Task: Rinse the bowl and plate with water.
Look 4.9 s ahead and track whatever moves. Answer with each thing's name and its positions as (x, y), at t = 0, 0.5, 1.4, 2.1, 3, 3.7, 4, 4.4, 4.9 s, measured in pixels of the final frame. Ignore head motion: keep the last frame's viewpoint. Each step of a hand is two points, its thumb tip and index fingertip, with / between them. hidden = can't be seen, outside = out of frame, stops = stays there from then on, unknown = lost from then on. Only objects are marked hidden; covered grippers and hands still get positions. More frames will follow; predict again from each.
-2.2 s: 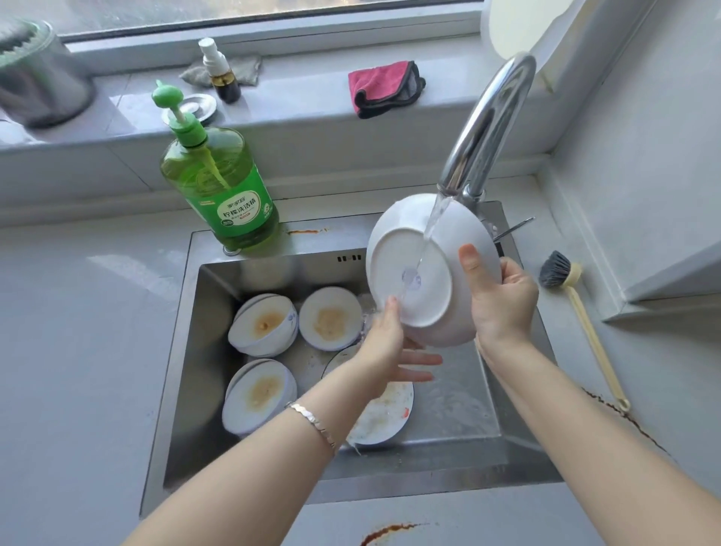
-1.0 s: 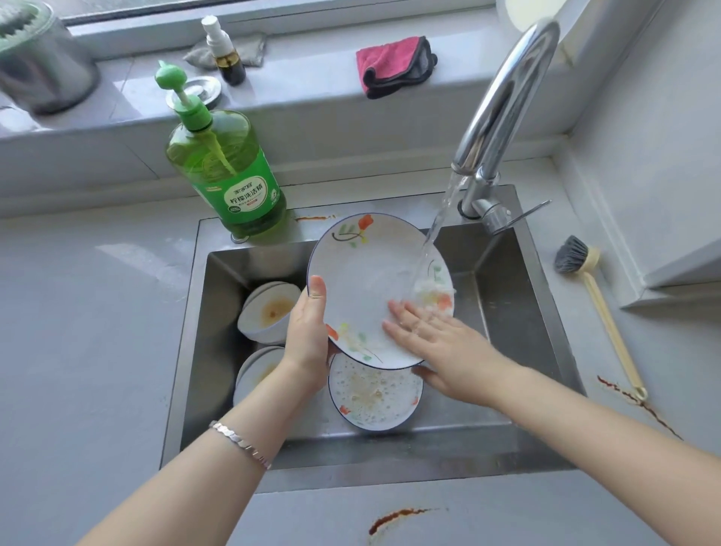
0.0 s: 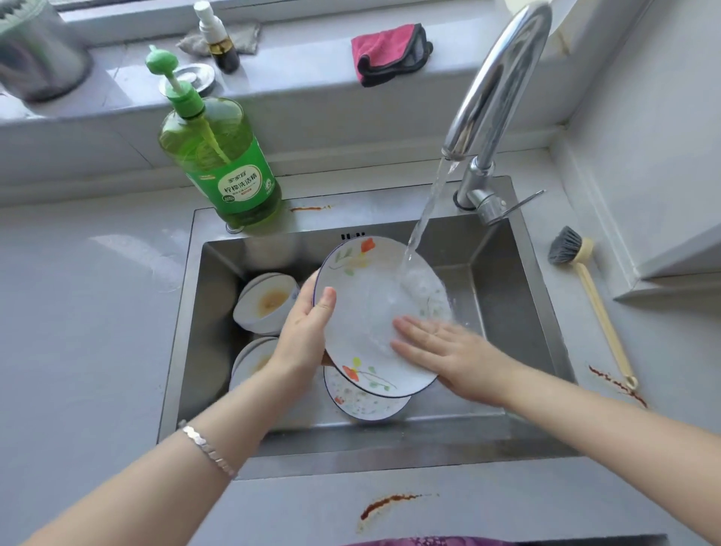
white floral plate: (381, 316) (387, 311) (363, 305) (424, 335) (439, 306) (421, 302) stops
white floral plate: (365, 397) (365, 397) (365, 397) (365, 397) (365, 397) (365, 397) (332, 336) (344, 360) (264, 407)
left hand: (332, 284)/(342, 267) (333, 272)/(348, 266) (309, 280)/(316, 259) (345, 365)/(346, 347) (342, 344)/(342, 335) (330, 368)/(333, 356) (323, 372)/(327, 359) (311, 383)/(315, 369) (331, 355)/(343, 361)
right hand: (437, 347)/(396, 331) (439, 317)/(423, 318) (417, 327)/(404, 304) (483, 306)/(462, 290) (478, 330)/(474, 317) (414, 370)/(420, 371) (412, 370)/(409, 358) (435, 361)/(435, 366) (465, 363)/(449, 350)

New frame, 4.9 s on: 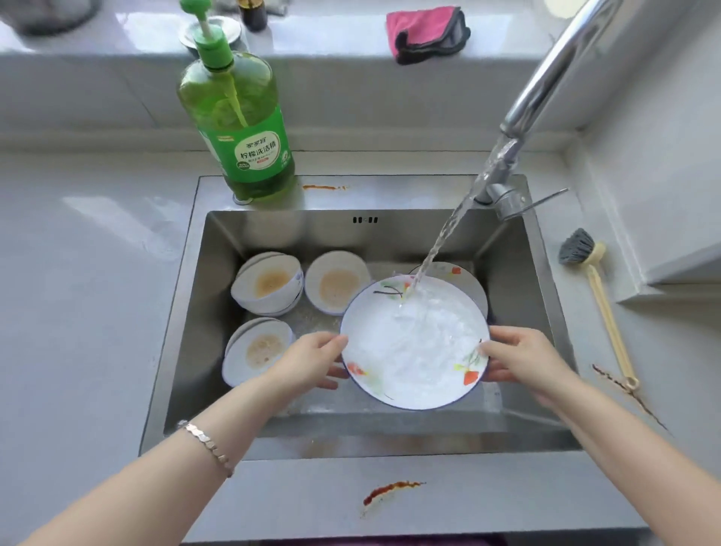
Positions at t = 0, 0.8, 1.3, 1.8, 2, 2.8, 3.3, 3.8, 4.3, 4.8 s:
white floral plate: (415, 341) (402, 316) (336, 322) (365, 334) (338, 366) (410, 299) (421, 300) (341, 291) (415, 300) (400, 292)
left hand: (345, 336)/(355, 343) (345, 357)/(342, 325) (262, 333)/(270, 305) (296, 359)/(301, 335) (273, 374)/(279, 365) (339, 278)/(354, 289) (384, 288)/(371, 263) (299, 302)/(276, 279) (377, 303)/(353, 272) (339, 269)/(335, 287)
right hand: (479, 353)/(463, 339) (471, 310)/(448, 293) (400, 346)/(391, 328) (434, 333)/(418, 318) (388, 408)/(379, 362) (459, 293)/(447, 292) (471, 315)/(464, 296) (392, 286)/(389, 265) (459, 306)/(460, 287) (425, 316)/(448, 283)

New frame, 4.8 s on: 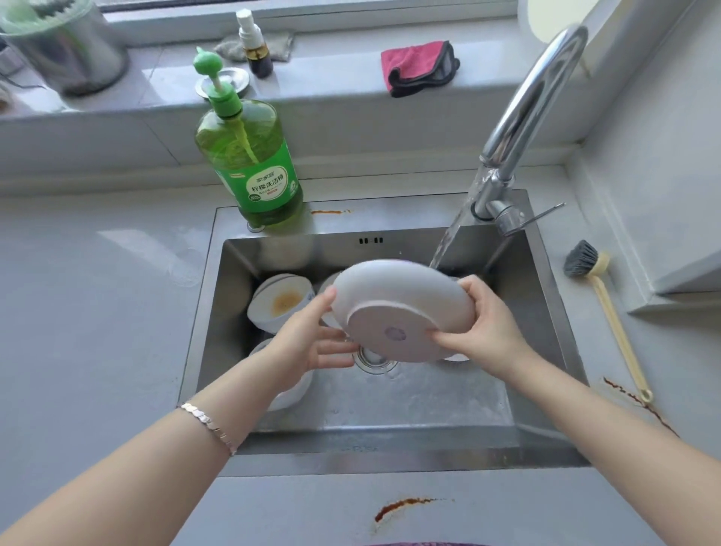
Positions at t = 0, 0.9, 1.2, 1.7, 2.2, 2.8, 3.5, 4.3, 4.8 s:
white floral plate: (402, 311) (413, 324) (448, 359) (470, 359) (455, 319) (454, 323) (473, 314) stops
white bowl with blue pattern: (328, 286) (328, 286) (328, 286) (328, 286) (328, 286) (328, 286) (289, 278) (195, 360) (346, 418)
left hand: (343, 291)/(341, 307) (349, 341)/(349, 291) (348, 361)/(350, 333) (353, 367)/(356, 349) (343, 367)/(346, 355) (345, 366)/(350, 355) (280, 348)/(292, 335) (272, 333)/(262, 285) (320, 340)/(329, 304)
right hand: (426, 333)/(446, 301) (467, 327)/(453, 309) (463, 328)/(447, 304) (506, 354)/(499, 336) (473, 351)/(482, 335) (474, 368)/(482, 351) (353, 324)/(366, 314) (357, 318)/(358, 277) (428, 341)/(413, 299)

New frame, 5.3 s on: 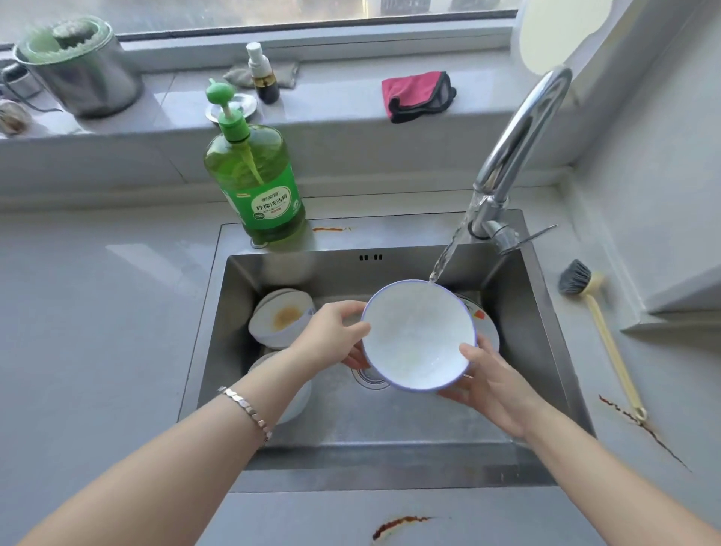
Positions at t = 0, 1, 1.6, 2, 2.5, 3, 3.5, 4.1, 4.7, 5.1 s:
white bowl with blue pattern: (418, 335) (389, 334) (391, 349) (411, 327) (378, 328) (437, 322) (408, 348) (419, 322) (428, 376) (470, 345)
left hand: (362, 325)/(384, 313) (365, 362)/(357, 326) (366, 340)/(377, 342) (374, 312)/(385, 313) (361, 326)/(351, 324) (428, 335)/(405, 296) (405, 348)/(381, 299) (373, 296)/(385, 282) (352, 372)/(355, 378) (360, 370)/(363, 379)
right hand: (452, 350)/(441, 330) (425, 331)/(423, 317) (422, 333)/(411, 341) (439, 320)/(432, 325) (407, 314)/(410, 306) (477, 304)/(459, 315) (439, 312)/(431, 318) (452, 342)/(443, 308) (437, 373)/(428, 326) (495, 343)/(503, 336)

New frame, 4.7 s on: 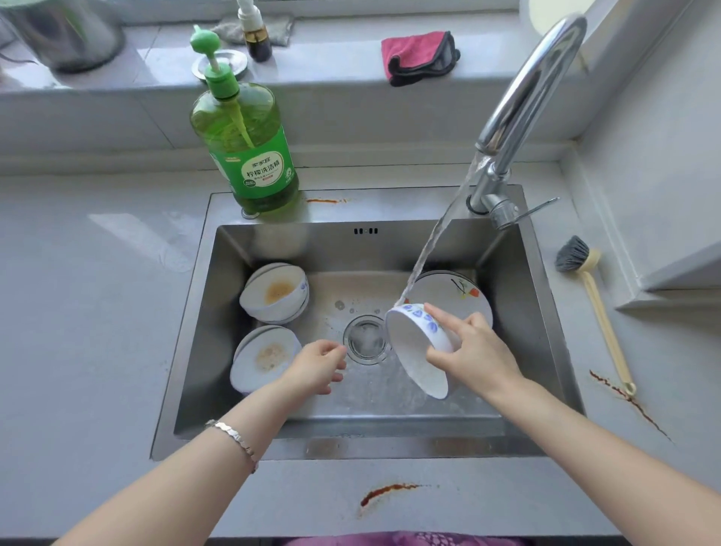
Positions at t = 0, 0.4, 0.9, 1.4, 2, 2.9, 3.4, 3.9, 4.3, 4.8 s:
white bowl with blue pattern: (420, 348) (464, 318) (446, 317) (452, 315) stops
white bowl with blue pattern: (266, 360) (266, 360) (266, 360) (266, 360) (254, 353) (388, 292) (377, 310) (380, 339) (424, 337) (398, 292)
left hand: (343, 344)/(346, 350) (352, 343)/(354, 352) (339, 349)/(342, 350) (306, 370)/(311, 369) (237, 364)/(244, 356) (342, 320)/(354, 281) (307, 321)/(310, 310) (293, 345)/(298, 332) (314, 336)/(320, 328) (352, 276)/(371, 257)
right hand: (429, 345)/(422, 299) (489, 318)/(497, 312) (472, 336)/(466, 328) (421, 383)/(423, 374) (291, 373)/(295, 353) (423, 317)/(424, 282) (413, 319)/(402, 306) (394, 364)/(387, 307) (447, 326)/(452, 299) (416, 334)/(415, 296)

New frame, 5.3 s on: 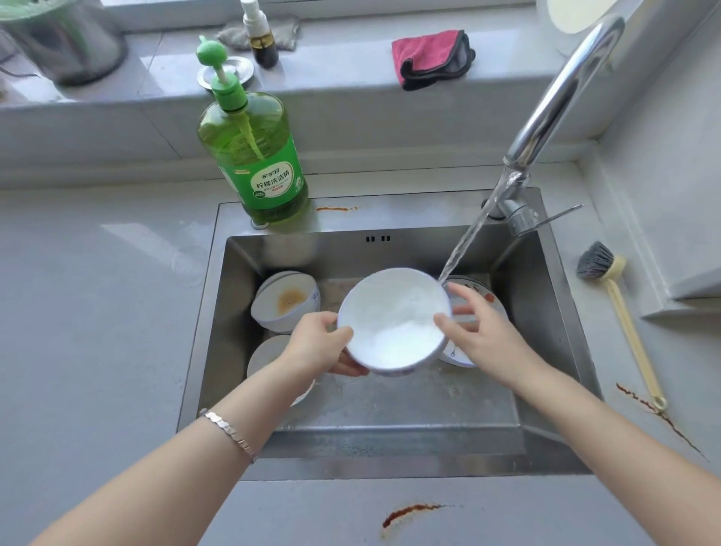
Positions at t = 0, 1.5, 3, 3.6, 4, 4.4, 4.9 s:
white bowl with blue pattern: (394, 321) (433, 312) (472, 318) (477, 329) stops
plain white bowl: (274, 364) (274, 364) (274, 364) (274, 364) (279, 369) (321, 355) (413, 306)
left hand: (341, 335)/(358, 329) (441, 313)/(425, 261) (339, 358)/(342, 353) (276, 387)/(283, 382) (255, 384)/(264, 377) (270, 356)/(258, 330) (363, 318)/(372, 287)
right hand: (431, 316)/(435, 287) (452, 299)/(434, 296) (469, 352)/(480, 361) (351, 391)/(357, 388) (303, 373)/(305, 364) (346, 380)/(343, 357) (450, 325)/(441, 309)

